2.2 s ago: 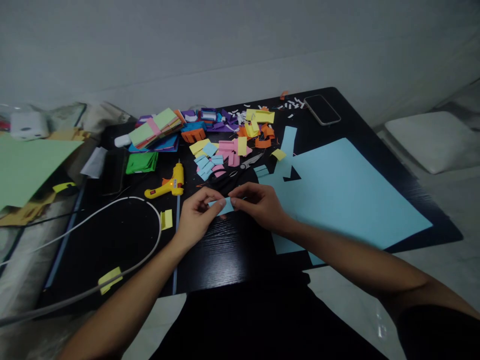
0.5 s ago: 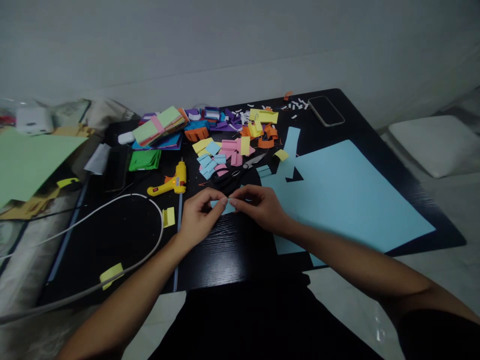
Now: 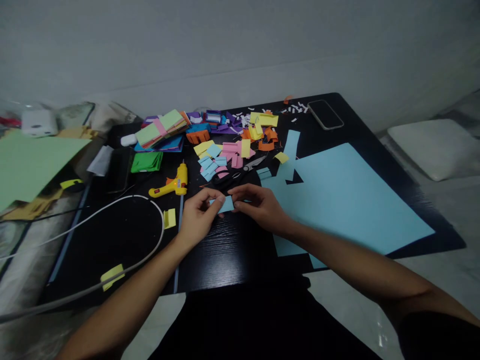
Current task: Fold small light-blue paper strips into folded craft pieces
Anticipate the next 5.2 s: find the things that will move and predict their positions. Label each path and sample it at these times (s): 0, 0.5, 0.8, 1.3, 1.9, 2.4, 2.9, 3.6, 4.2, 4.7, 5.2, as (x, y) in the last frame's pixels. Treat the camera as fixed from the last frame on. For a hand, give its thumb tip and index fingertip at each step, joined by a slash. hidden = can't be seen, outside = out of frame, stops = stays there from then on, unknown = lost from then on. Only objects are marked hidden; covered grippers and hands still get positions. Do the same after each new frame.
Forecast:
small light-blue folded paper piece: (227, 204) (228, 200) (229, 200) (229, 200) (231, 200) (228, 196) (229, 197) (230, 198) (229, 197) (230, 193) (231, 191)
left hand: (225, 196)/(224, 200) (226, 200)/(222, 196) (226, 202)/(224, 203) (234, 211)/(224, 186) (237, 211)/(228, 191) (233, 206)/(224, 193) (231, 206)/(230, 190) (233, 207)/(230, 188) (232, 207)/(230, 188) (233, 204)/(225, 185) (228, 202)/(229, 204)
right hand: (233, 206)/(228, 195) (231, 198)/(235, 196) (232, 196)/(238, 192) (231, 199)/(237, 193) (237, 198)/(238, 193) (234, 202)/(239, 197) (228, 207)/(235, 195) (229, 206)/(237, 196) (229, 208)/(235, 198) (233, 203)/(235, 199) (234, 200)/(233, 200)

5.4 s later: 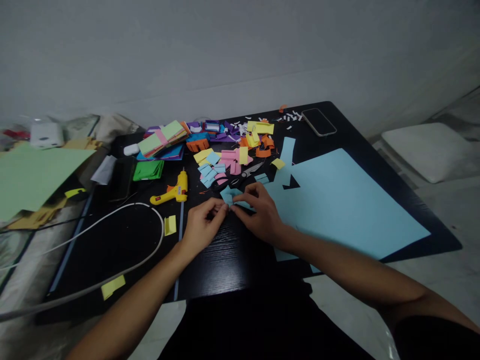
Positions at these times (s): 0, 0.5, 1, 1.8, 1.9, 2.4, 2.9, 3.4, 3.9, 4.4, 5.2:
small light-blue folded paper piece: (229, 196) (230, 195) (230, 195) (231, 194) (231, 194) (230, 195) (231, 199) (233, 213) (231, 217) (232, 230) (228, 229)
left hand: (227, 206)/(228, 209) (230, 204)/(227, 207) (231, 205)/(228, 207) (229, 202)/(224, 199) (229, 203)/(222, 200) (226, 204)/(222, 195) (222, 203)/(226, 199) (228, 209)/(225, 207) (227, 211)/(227, 207) (232, 221)/(226, 212) (228, 224)/(226, 216)
right hand: (234, 204)/(232, 201) (233, 206)/(232, 207) (233, 206)/(233, 207) (234, 205)/(229, 207) (234, 205)/(228, 208) (233, 206)/(226, 206) (231, 207)/(233, 182) (229, 210)/(227, 204) (229, 218)/(227, 207) (233, 236)/(229, 221) (232, 230)/(230, 223)

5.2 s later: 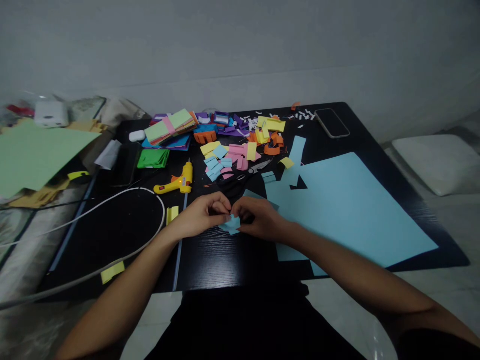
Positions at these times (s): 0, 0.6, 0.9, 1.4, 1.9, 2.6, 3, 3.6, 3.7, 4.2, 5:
small light-blue folded paper piece: (232, 225) (232, 230) (231, 231) (231, 231) (230, 232) (231, 236) (231, 234) (233, 227) (232, 220) (234, 211) (234, 207)
left hand: (232, 220)/(230, 212) (232, 224)/(233, 215) (231, 225)/(232, 221) (230, 225)/(230, 227) (231, 228)/(231, 230) (234, 230)/(233, 233) (235, 228)/(233, 232) (227, 213)/(233, 215) (222, 216)/(233, 210) (233, 211)/(230, 209) (232, 204)/(229, 201)
right hand: (235, 226)/(234, 218) (233, 236)/(234, 224) (232, 236)/(235, 224) (233, 237)/(234, 224) (233, 234)/(232, 226) (235, 236)/(233, 228) (236, 234)/(233, 227) (234, 231)/(237, 227) (234, 224)/(237, 220) (237, 212)/(238, 208) (234, 210)/(240, 200)

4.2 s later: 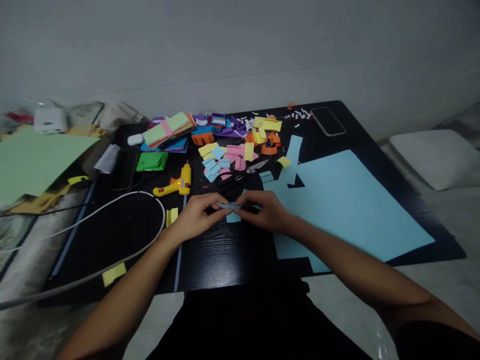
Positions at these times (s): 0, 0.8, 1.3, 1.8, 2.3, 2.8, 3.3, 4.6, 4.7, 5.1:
left hand: (231, 210)/(228, 209) (230, 204)/(227, 201) (231, 208)/(228, 202) (230, 205)/(229, 197) (230, 206)/(228, 195) (229, 204)/(231, 191) (235, 212)/(234, 200) (229, 203)/(233, 205) stops
right hand: (235, 212)/(237, 208) (233, 210)/(238, 200) (233, 209)/(236, 200) (234, 208)/(236, 195) (240, 198)/(238, 191) (236, 202)/(239, 183) (233, 206)/(240, 193) (235, 200)/(235, 200) stops

